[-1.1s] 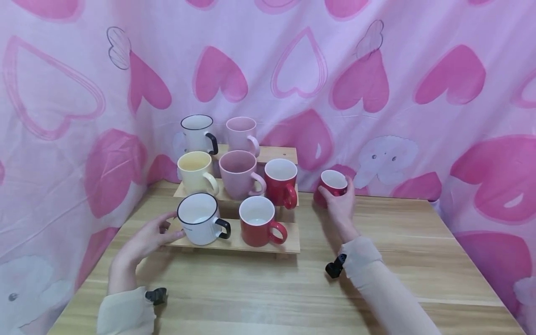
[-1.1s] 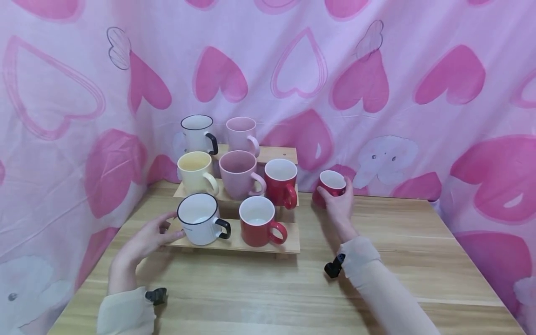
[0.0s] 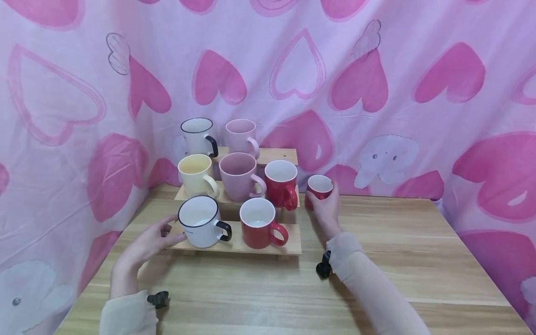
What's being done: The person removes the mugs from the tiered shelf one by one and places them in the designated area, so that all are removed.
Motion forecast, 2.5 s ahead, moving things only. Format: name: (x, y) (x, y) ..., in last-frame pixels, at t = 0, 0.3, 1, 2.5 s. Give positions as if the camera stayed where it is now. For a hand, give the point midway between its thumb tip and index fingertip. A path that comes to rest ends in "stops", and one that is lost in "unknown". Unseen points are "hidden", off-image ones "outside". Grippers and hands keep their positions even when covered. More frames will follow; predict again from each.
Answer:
right hand: (321, 186) (321, 185) (316, 149) (242, 133)

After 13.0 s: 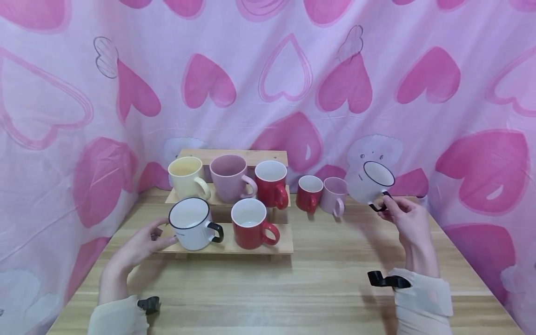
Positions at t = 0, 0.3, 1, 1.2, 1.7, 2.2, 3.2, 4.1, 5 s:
white mug with black rim and handle: (371, 183) (375, 187) (365, 194) (364, 196) (362, 197) (360, 197) stops
right hand: (384, 199) (385, 202) (377, 207) (376, 208) (372, 208) (370, 209) (373, 208) (360, 191) (284, 180)

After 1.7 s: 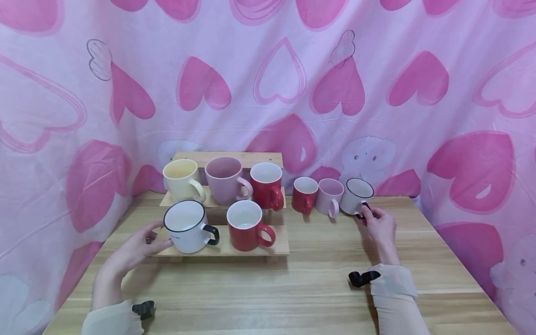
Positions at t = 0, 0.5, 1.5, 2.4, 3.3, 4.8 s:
red mug with white interior: (266, 185) (266, 185) (266, 185) (266, 185) (266, 185) (283, 178)
right hand: (366, 208) (364, 209) (367, 208) (354, 192) (279, 181) (283, 169)

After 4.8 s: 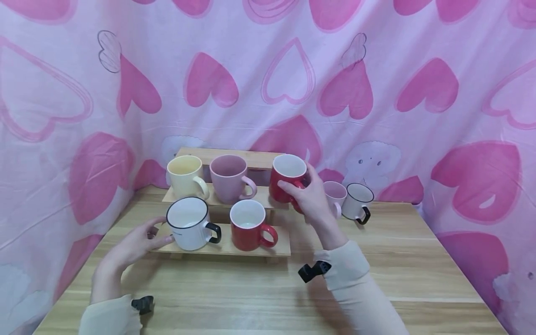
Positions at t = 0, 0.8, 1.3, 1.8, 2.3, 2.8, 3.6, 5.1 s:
red mug with white interior: (287, 179) (356, 183) (390, 188) (402, 192) (394, 198) (387, 201) (384, 204) (384, 205)
right hand: (288, 170) (359, 176) (396, 182) (411, 186) (401, 191) (393, 193) (391, 197) (388, 202)

